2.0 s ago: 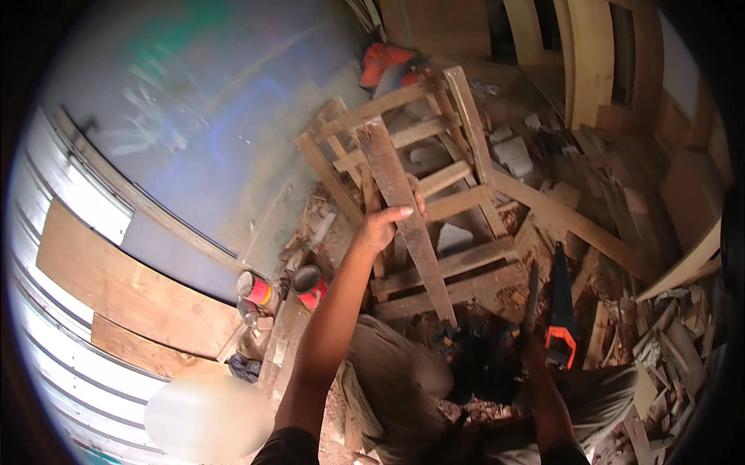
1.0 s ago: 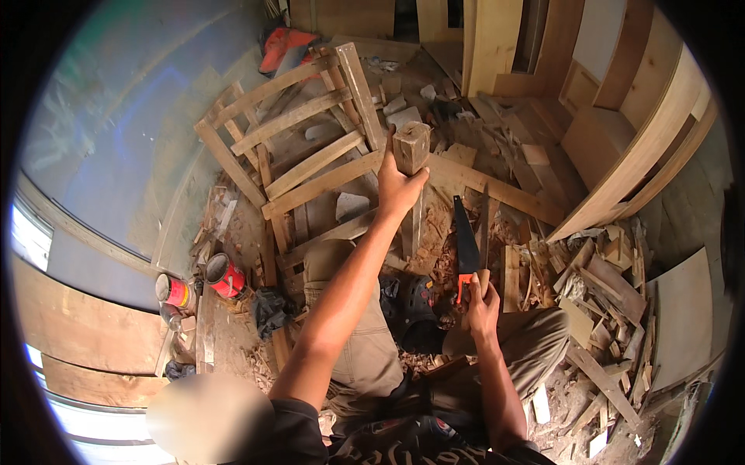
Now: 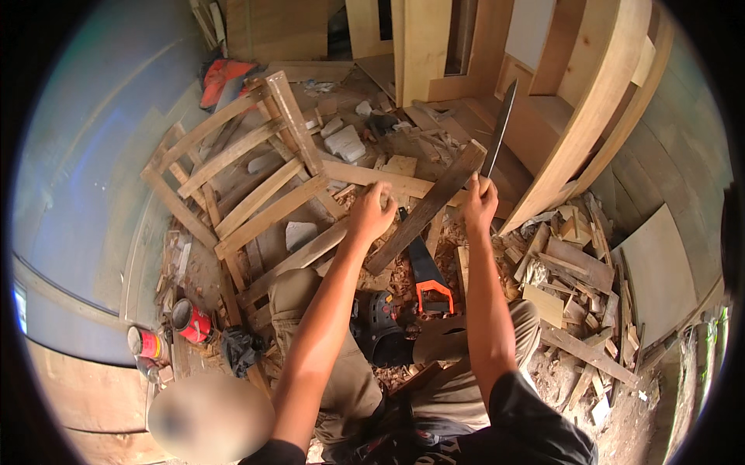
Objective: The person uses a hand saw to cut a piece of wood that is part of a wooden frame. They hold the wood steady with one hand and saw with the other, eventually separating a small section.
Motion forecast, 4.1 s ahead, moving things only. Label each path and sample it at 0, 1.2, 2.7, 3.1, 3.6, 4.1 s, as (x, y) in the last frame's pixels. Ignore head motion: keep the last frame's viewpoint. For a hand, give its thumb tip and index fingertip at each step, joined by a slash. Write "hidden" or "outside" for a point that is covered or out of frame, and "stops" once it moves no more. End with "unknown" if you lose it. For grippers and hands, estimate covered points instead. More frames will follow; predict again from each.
dark weathered wooden beam: (426, 207) (438, 227) (355, 179) (317, 241) (305, 256) (307, 256)
machete with wooden handle: (497, 139) (461, 255) (370, 192) (342, 230) (390, 255) (407, 250)
left hand: (392, 202)/(388, 191) (390, 270)/(382, 254) (326, 210)/(301, 175) (295, 216)/(279, 181) (203, 215)/(263, 212) (208, 200)/(265, 199)
right hand: (474, 180)/(471, 183) (453, 275)/(449, 289) (349, 224)/(363, 200) (344, 273)/(362, 249) (393, 289)/(395, 293) (404, 283)/(404, 285)

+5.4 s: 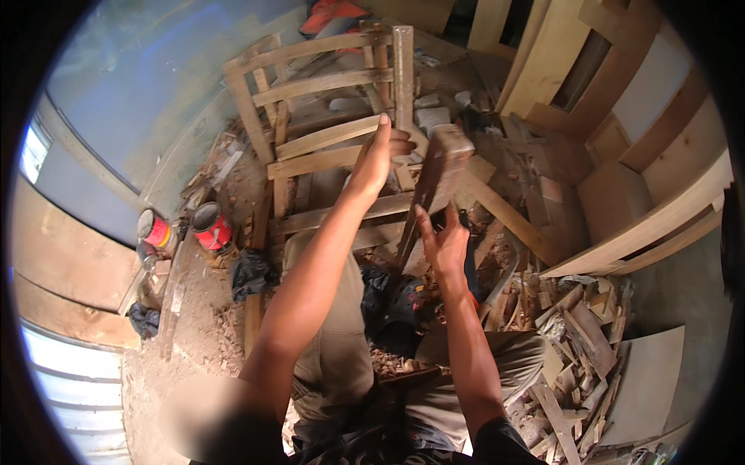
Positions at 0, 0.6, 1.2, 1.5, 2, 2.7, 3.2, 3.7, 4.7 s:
dark weathered wooden beam: (431, 192) (492, 183) (408, 206) (375, 226) (364, 203) (361, 203) (361, 202) (363, 205) (367, 215)
hand saw with orange handle: (470, 262) (470, 262) (470, 262) (469, 271) (464, 273) (440, 235) (440, 227) (453, 232) (454, 251)
left hand: (388, 117)/(408, 135) (457, 235)/(461, 181) (393, 217)/(409, 185) (362, 242)/(371, 213) (358, 216)/(360, 190) (414, 209)/(391, 188) (414, 207)/(391, 183) (416, 203)/(389, 190) (401, 187)/(390, 197)
right hand: (423, 209)/(440, 210) (493, 168)/(509, 191) (464, 239)/(463, 235) (444, 314)/(457, 303) (447, 327)/(458, 314) (453, 285)/(450, 292) (454, 275)/(453, 277) (476, 278)/(473, 288) (463, 310)/(465, 310)

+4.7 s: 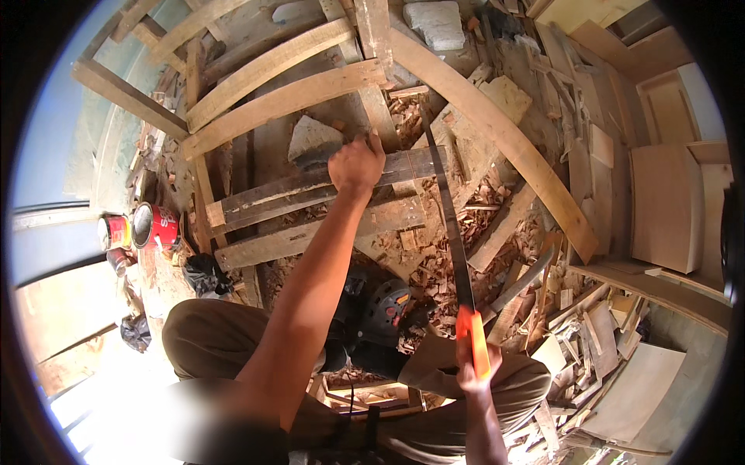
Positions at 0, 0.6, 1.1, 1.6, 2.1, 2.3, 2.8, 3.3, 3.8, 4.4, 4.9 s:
dark weathered wooden beam: (326, 184) (325, 180) (327, 174) (348, 163) (345, 167) (346, 171) (345, 171) (349, 170) (347, 168) (346, 169) (352, 166)
hand saw with orange handle: (458, 256) (425, 215) (429, 223) (442, 221) (446, 217) (449, 233) (449, 206) (446, 172) (450, 181) (447, 248) (464, 248)
left hand: (377, 135)/(363, 148) (375, 134)/(368, 142) (372, 183)/(355, 142) (402, 135)/(372, 137) (386, 134)/(373, 147) (386, 138)/(374, 151) (390, 137)/(373, 149) (387, 138)/(371, 148) (389, 133)/(373, 147) (389, 131)/(371, 146) (395, 133)/(379, 144)
right hand: (457, 351)/(460, 350) (432, 294)/(432, 295) (434, 293)/(432, 294) (433, 294)/(435, 301) (437, 295)/(435, 289) (443, 303)/(444, 291) (447, 281)/(448, 270) (442, 258)/(440, 253) (443, 266)/(441, 267) (438, 319)/(439, 315) (453, 314)/(458, 296)

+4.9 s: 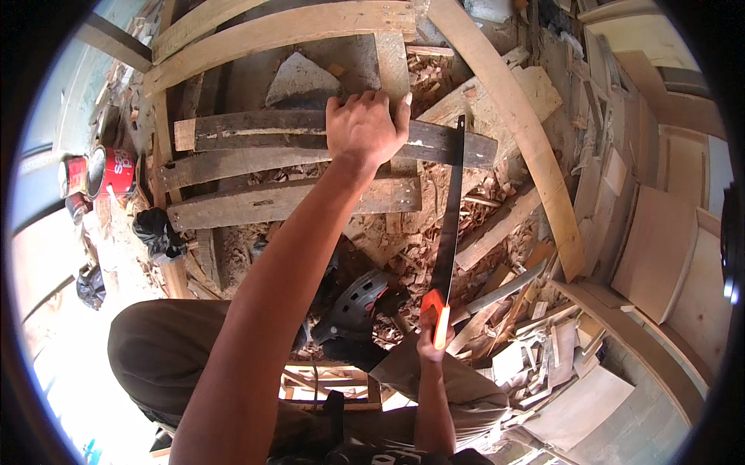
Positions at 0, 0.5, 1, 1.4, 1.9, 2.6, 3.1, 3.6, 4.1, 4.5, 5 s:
hand saw with orange handle: (447, 238) (453, 230) (449, 210) (448, 223) (445, 221) (443, 200) (453, 221) (457, 229) (462, 197) (458, 199) (457, 166)
left hand: (400, 99)/(375, 108) (402, 96)/(378, 103) (391, 99)/(367, 110) (394, 100)/(370, 115) (390, 95)/(366, 111) (388, 97)/(367, 113) (387, 93)/(366, 108) (392, 95)/(370, 108) (389, 95)/(372, 108) (383, 92)/(370, 103) (374, 89)/(366, 98)
right hand: (425, 309)/(434, 292) (433, 307)/(438, 293) (430, 291)/(436, 277) (435, 302)/(440, 290) (430, 296)/(438, 279) (431, 289)/(437, 278) (442, 301)/(447, 281) (445, 293)/(453, 275) (450, 281)/(451, 276) (447, 288)/(449, 283) (456, 270)/(458, 259)

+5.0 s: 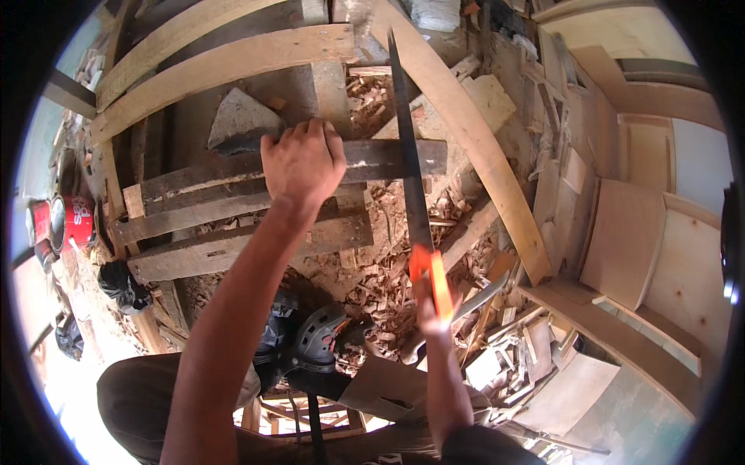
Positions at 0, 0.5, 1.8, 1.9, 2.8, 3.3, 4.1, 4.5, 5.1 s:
dark weathered wooden beam: (287, 170) (289, 163) (294, 143) (304, 131) outside outside outside outside outside
machete with wooden handle: (468, 306) (468, 306) (468, 306) (468, 306) hidden hidden (457, 292) (434, 286) (433, 279)
hand saw with orange handle: (413, 192) (412, 152) (438, 296) (437, 257) outside stops
left hand: (324, 125)/(316, 134) (325, 127)/(317, 135) (312, 105)/(300, 112) (300, 85)/(289, 98) outside outside unknown
right hand: (418, 300)/(419, 288) (409, 267)/(411, 272) (410, 370)/(416, 366) (406, 326)/(418, 319) unknown

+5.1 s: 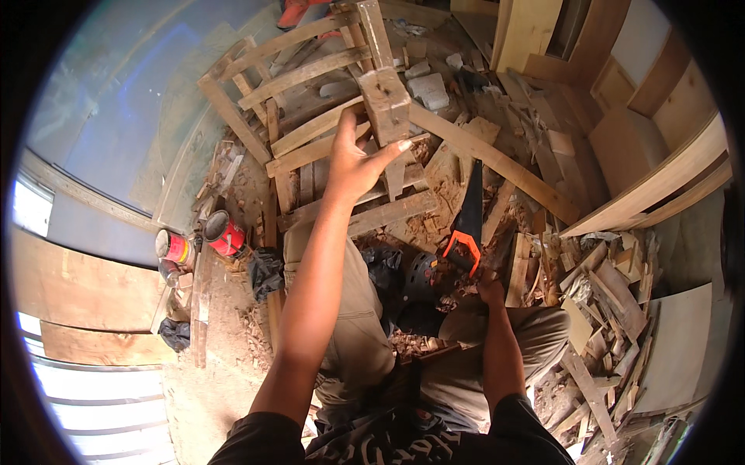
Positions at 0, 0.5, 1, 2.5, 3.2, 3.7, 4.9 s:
dark weathered wooden beam: (390, 130) (384, 139) (381, 152) (406, 160) (415, 169) (421, 169) (424, 213)
machete with wooden handle: (501, 256) (503, 250) (452, 146) (418, 126) (429, 155) (680, 189) (447, 235)
left hand: (407, 143)/(379, 107) (400, 162)/(370, 113) (396, 177)/(371, 129) (407, 182)/(387, 134) (406, 193)/(395, 144) (412, 195)/(399, 146) (415, 221)/(405, 181)
right hand: (475, 279)/(490, 270) (493, 251)/(490, 252) (422, 262)/(434, 248) (418, 234)/(431, 219) (424, 265)/(435, 246) (465, 281)/(484, 259) (429, 307)/(429, 301)

